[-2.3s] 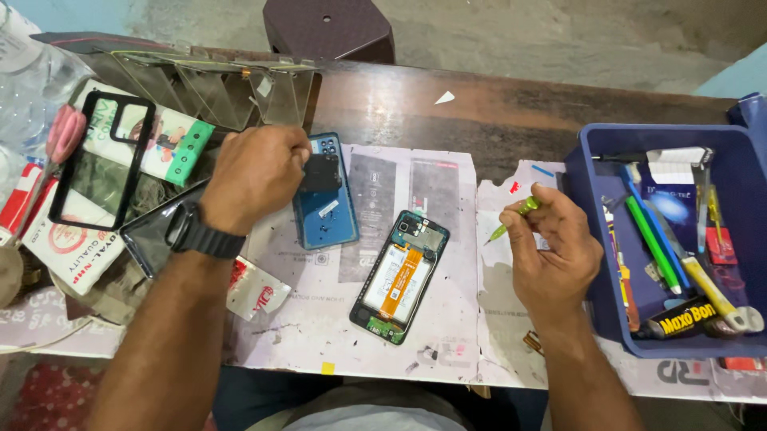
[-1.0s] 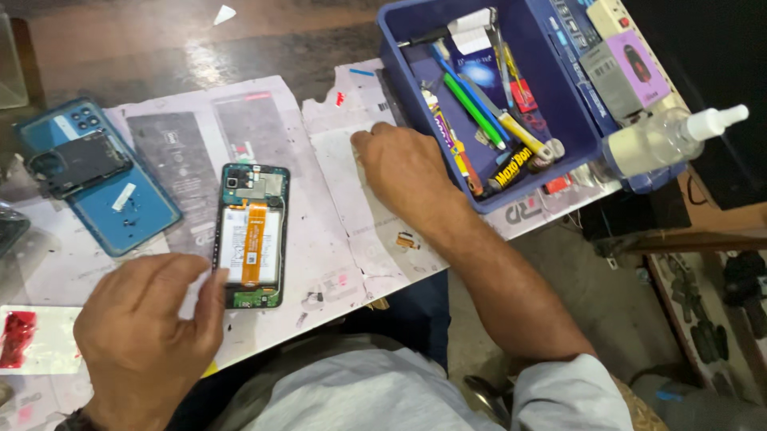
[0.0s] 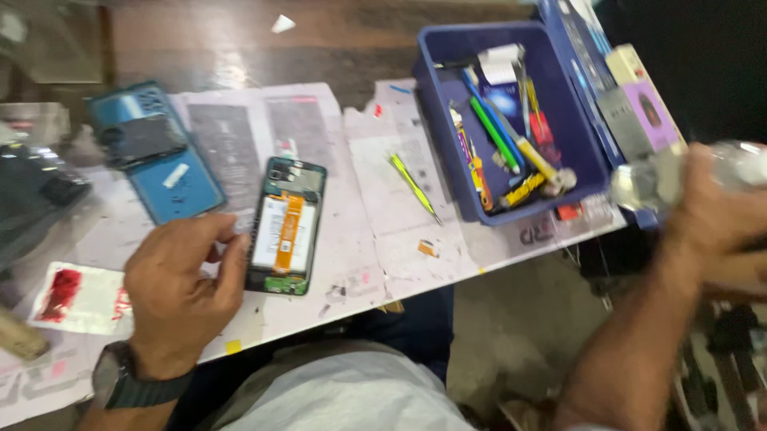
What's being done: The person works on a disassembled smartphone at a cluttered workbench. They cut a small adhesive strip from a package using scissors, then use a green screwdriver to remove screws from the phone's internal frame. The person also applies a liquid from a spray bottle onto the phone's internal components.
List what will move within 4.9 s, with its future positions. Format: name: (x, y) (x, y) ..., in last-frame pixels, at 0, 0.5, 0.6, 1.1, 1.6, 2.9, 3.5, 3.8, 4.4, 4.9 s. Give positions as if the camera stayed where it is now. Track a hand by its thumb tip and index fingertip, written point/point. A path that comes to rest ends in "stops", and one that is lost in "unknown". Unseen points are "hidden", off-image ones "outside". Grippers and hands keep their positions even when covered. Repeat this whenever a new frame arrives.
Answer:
clear spray bottle with white nozzle: (683, 177) (509, 99) (408, 90) (350, 114) (352, 102) stops
blue toothbrush: (488, 108) (488, 108) (488, 108) (488, 108) (488, 108) (488, 108) (480, 104) (515, 83) (380, 231) (392, 284)
left hand: (240, 235)/(228, 221) (242, 250)/(230, 237) (241, 250)/(228, 237) (246, 254)/(234, 245) (245, 241)/(235, 232) (185, 233)/(169, 229) (213, 234)/(199, 222) (230, 237)/(218, 229) (240, 234)/(228, 223) (322, 289)/(244, 215)
right hand: (696, 161)/(745, 146) (498, 82)/(580, 14) (392, 71)/(449, 8) (330, 111)/(386, 26) (449, 172)/(457, 167) (552, 171)/(561, 149) (486, 133)/(492, 124) (514, 114)/(525, 97) (379, 243)/(383, 212) (315, 202)/(321, 167)

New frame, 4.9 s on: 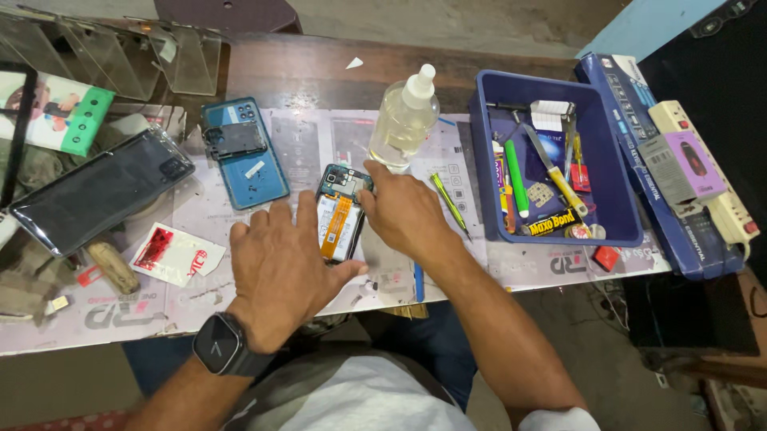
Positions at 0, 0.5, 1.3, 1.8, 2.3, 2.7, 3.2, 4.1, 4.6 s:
opened smartphone with exposed battery: (340, 218) (347, 215) (334, 214) (318, 208) (319, 199) (311, 196) (297, 189) (288, 198) (289, 203)
clear spray bottle with white nozzle: (404, 121) (404, 121) (404, 121) (404, 121) (410, 119) (418, 124) (427, 221) (392, 214) (385, 205)
left hand: (360, 266)/(307, 194) (357, 258)/(313, 190) (349, 227)/(298, 165) (313, 199)/(344, 205) (315, 207)/(346, 202) (305, 192)/(341, 190) (273, 173)/(326, 178) (267, 186)/(326, 183) (274, 192)/(328, 192)
right hand: (362, 196)/(370, 170) (369, 199)/(377, 173) (351, 204)/(380, 153) (366, 196)/(394, 148) (396, 145)/(442, 54) (401, 138)/(434, 82) (466, 226)/(433, 137) (365, 231)/(367, 145) (361, 222)/(368, 141)

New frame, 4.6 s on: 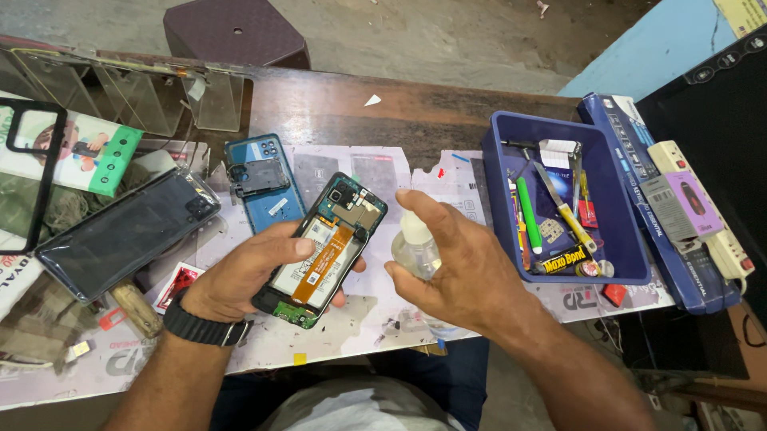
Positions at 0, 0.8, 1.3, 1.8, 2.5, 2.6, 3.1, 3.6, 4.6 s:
opened smartphone with exposed battery: (320, 250) (324, 257) (325, 260) (325, 258) (302, 230) (303, 229) (302, 228) (304, 230) (309, 236)
clear spray bottle with white nozzle: (418, 255) (408, 251) (419, 245) (419, 247) (370, 325) (365, 322) (379, 306) (405, 276) (402, 217)
left hand: (309, 243)/(356, 236) (321, 243)/(357, 246) (324, 248)/(358, 250) (323, 246)/(355, 247) (288, 204)/(331, 210) (287, 202)/(331, 209) (286, 202)/(331, 207) (287, 206)/(334, 210) (289, 213)/(340, 217)
right hand: (393, 270)/(405, 194) (380, 266)/(393, 189) (389, 253)/(408, 183) (390, 258)/(407, 188) (356, 348)/(340, 267) (349, 346)/(333, 267) (360, 330)/(350, 254) (376, 290)/(387, 213) (374, 227)/(384, 155)

